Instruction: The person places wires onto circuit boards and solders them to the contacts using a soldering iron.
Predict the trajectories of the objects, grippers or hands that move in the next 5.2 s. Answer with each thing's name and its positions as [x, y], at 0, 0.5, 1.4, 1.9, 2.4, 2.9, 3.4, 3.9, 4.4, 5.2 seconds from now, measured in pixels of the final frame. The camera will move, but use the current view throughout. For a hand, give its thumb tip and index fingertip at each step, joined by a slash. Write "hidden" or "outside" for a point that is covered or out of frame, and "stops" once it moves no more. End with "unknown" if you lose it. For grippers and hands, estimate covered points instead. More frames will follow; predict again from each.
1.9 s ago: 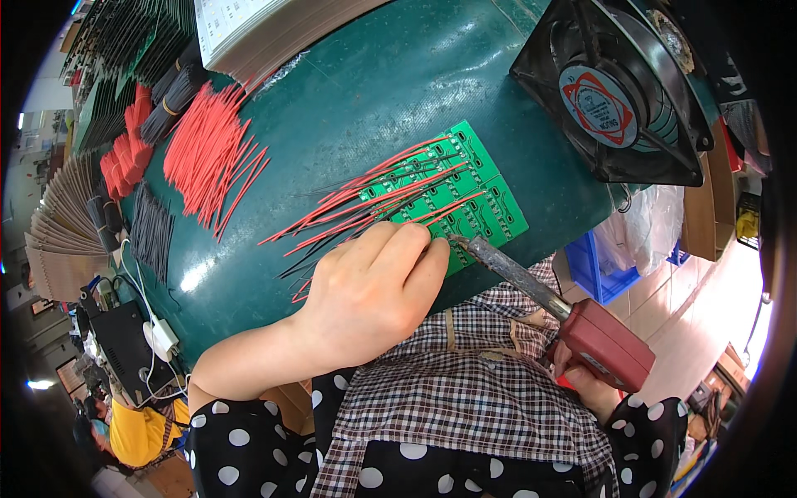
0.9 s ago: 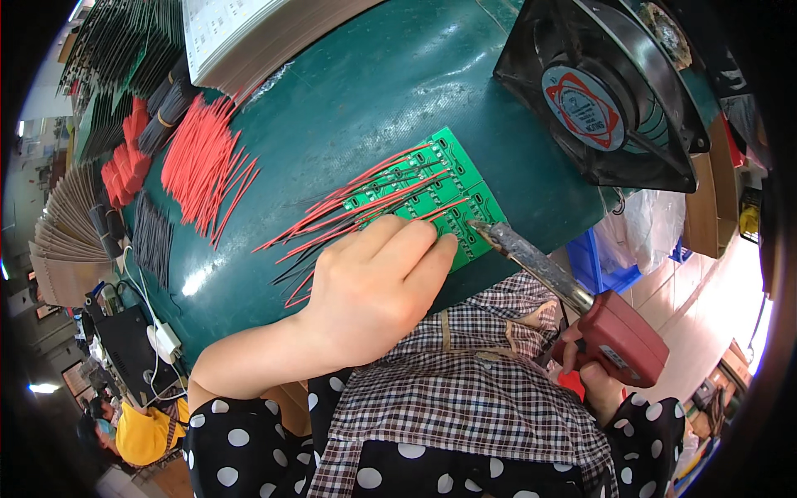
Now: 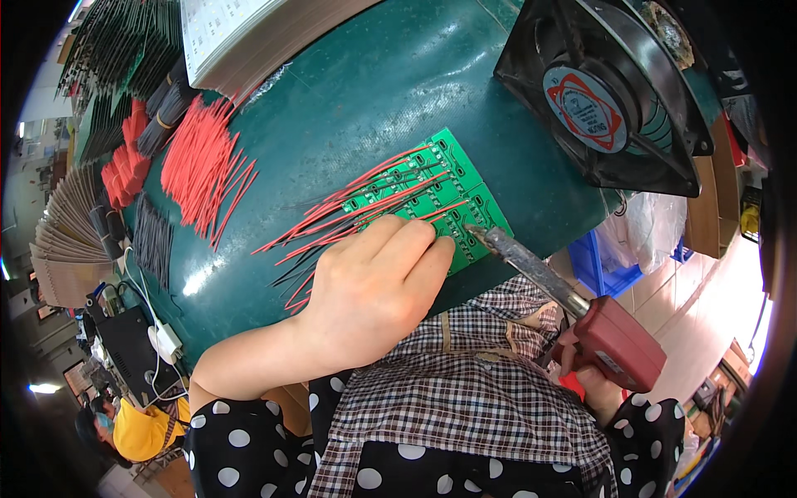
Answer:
soldering gun with dark red handle: [590, 316] [603, 309] [597, 310] [588, 309] [601, 306] [608, 305] [624, 300] [629, 270] [628, 300] [569, 264]
small bunch of red wires: hidden hidden hidden hidden hidden hidden hidden hidden [204, 145] [415, 382]
left hand: [418, 269]/[441, 245] [420, 257]/[433, 242] [445, 242]/[454, 229] [444, 239]/[454, 229] [446, 239]/[452, 229] [370, 245]/[387, 228] [206, 237]/[197, 230] [185, 222]/[173, 208] [197, 147]/[195, 136] [422, 379]/[437, 375]
right hand: [548, 374]/[565, 334] [587, 372]/[589, 306] [560, 362]/[570, 336] [560, 367]/[569, 330] [576, 372]/[587, 301] [596, 374]/[582, 316] [601, 361]/[602, 314] [617, 335]/[621, 294] [599, 372]/[606, 306] [545, 316]/[570, 276]

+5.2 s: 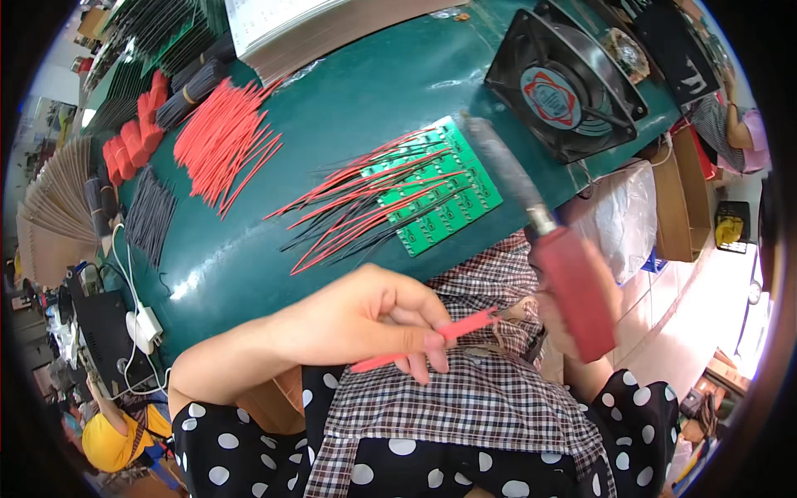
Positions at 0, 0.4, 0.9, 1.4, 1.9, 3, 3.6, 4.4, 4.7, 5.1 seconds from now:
soldering gun with dark red handle: [552, 243] [470, 283] [572, 308] [559, 316] [548, 316] [565, 313] [549, 321] [567, 302] [550, 320] [563, 316]
small bunch of red wires: [423, 342] [404, 353] [350, 273] [346, 275] [345, 273] [361, 263] [359, 261] [354, 259] [359, 262] [361, 261]
left hand: [432, 337]/[444, 337] [450, 337]/[458, 344] [385, 282]/[396, 255] [381, 282]/[395, 253] [379, 284]/[393, 256] [398, 270]/[408, 247] [399, 266]/[408, 240] [393, 257]/[406, 239] [398, 266]/[408, 239] [392, 266]/[407, 244]
right hand: [534, 292]/[553, 253] [497, 314]/[510, 276] [544, 369]/[552, 328] [530, 370]/[533, 343] [528, 377]/[536, 326] [534, 363]/[539, 334] [532, 378]/[545, 321] [556, 362]/[552, 312] [530, 383]/[538, 334] [532, 371]/[539, 332]

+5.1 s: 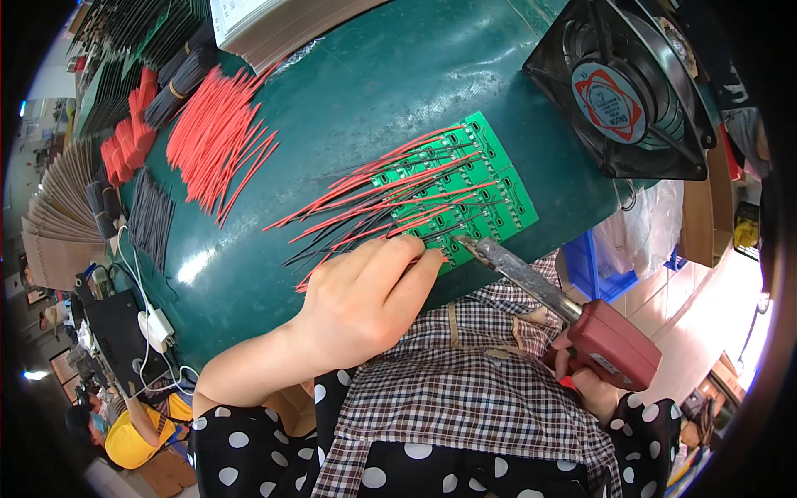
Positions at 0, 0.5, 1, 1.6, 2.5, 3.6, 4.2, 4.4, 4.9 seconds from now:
soldering gun with dark red handle: [585, 320] [572, 321] [587, 321] [585, 318] [580, 322] [606, 313] [593, 323] [587, 326] [582, 328]
small bunch of red wires: [374, 273] [374, 272] [373, 273] [369, 273] [373, 268] [405, 250] [383, 255] stops
left hand: [409, 276]/[426, 255] [415, 276]/[429, 250] [416, 279]/[428, 254] [408, 276]/[423, 254] [428, 265]/[448, 242] [425, 255]/[438, 237] [440, 255]/[468, 231] stops
right hand: [548, 375]/[560, 335] [548, 383]/[557, 336] [568, 369]/[569, 329] [550, 374]/[570, 324] [550, 384]/[560, 339] [588, 374]/[582, 320] [558, 382]/[565, 341] [549, 378]/[561, 346] [551, 385]/[568, 336]

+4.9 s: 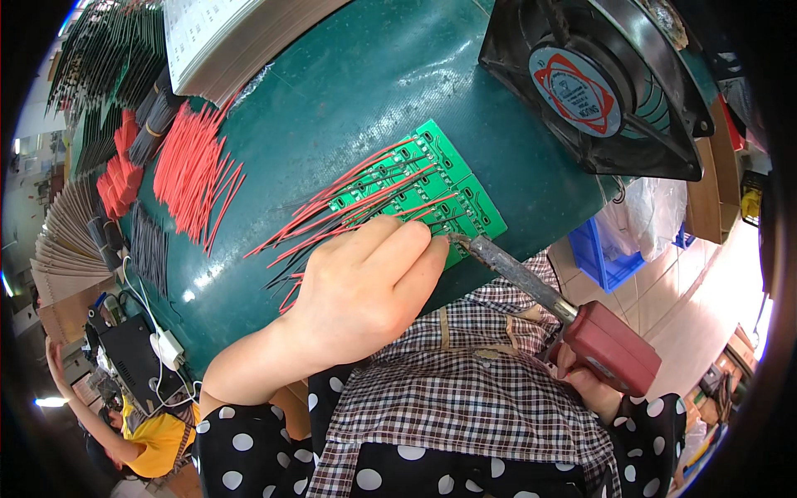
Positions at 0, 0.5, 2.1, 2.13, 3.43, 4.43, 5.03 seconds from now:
soldering gun with dark red handle: [580, 321] [592, 315] [606, 312] [608, 312] [626, 262] [623, 260] [619, 274]
small bunch of black wires: hidden hidden hidden hidden [161, 243] [176, 281] [268, 312]
left hand: [409, 269]/[433, 244] [411, 268]/[433, 243] [438, 254]/[459, 230] [440, 257]/[461, 228] [164, 240]/[163, 235] [169, 256]/[171, 257] [263, 316]/[282, 317]
right hand: [550, 381]/[565, 331] [553, 369]/[569, 331] [563, 375]/[577, 333] [568, 374]/[580, 331] [615, 326]/[618, 284] [612, 321]/[616, 280] [596, 337]/[610, 286]

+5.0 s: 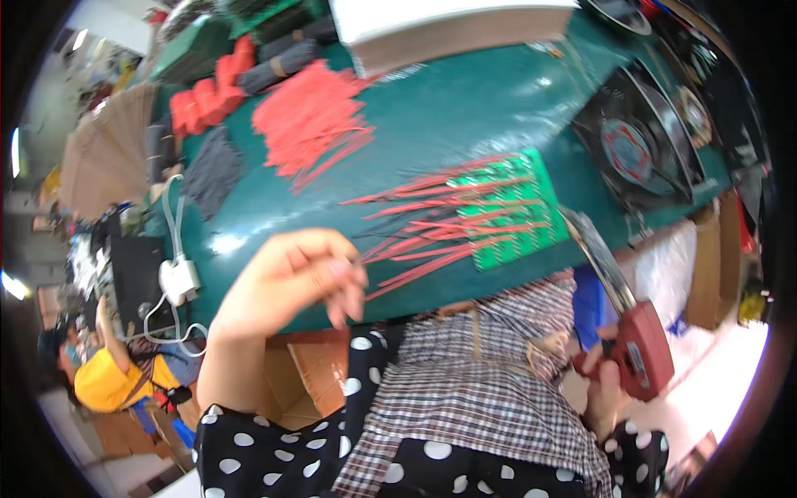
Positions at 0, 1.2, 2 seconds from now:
soldering gun with dark red handle: [630, 314] [588, 351] [577, 354]
small bunch of black wires: [349, 263] [416, 273] [408, 272]
left hand: [345, 264]/[358, 273] [436, 304]/[462, 275] [433, 292]/[455, 267]
right hand: [606, 364]/[620, 327] [551, 402]/[566, 364] [553, 405]/[560, 363]

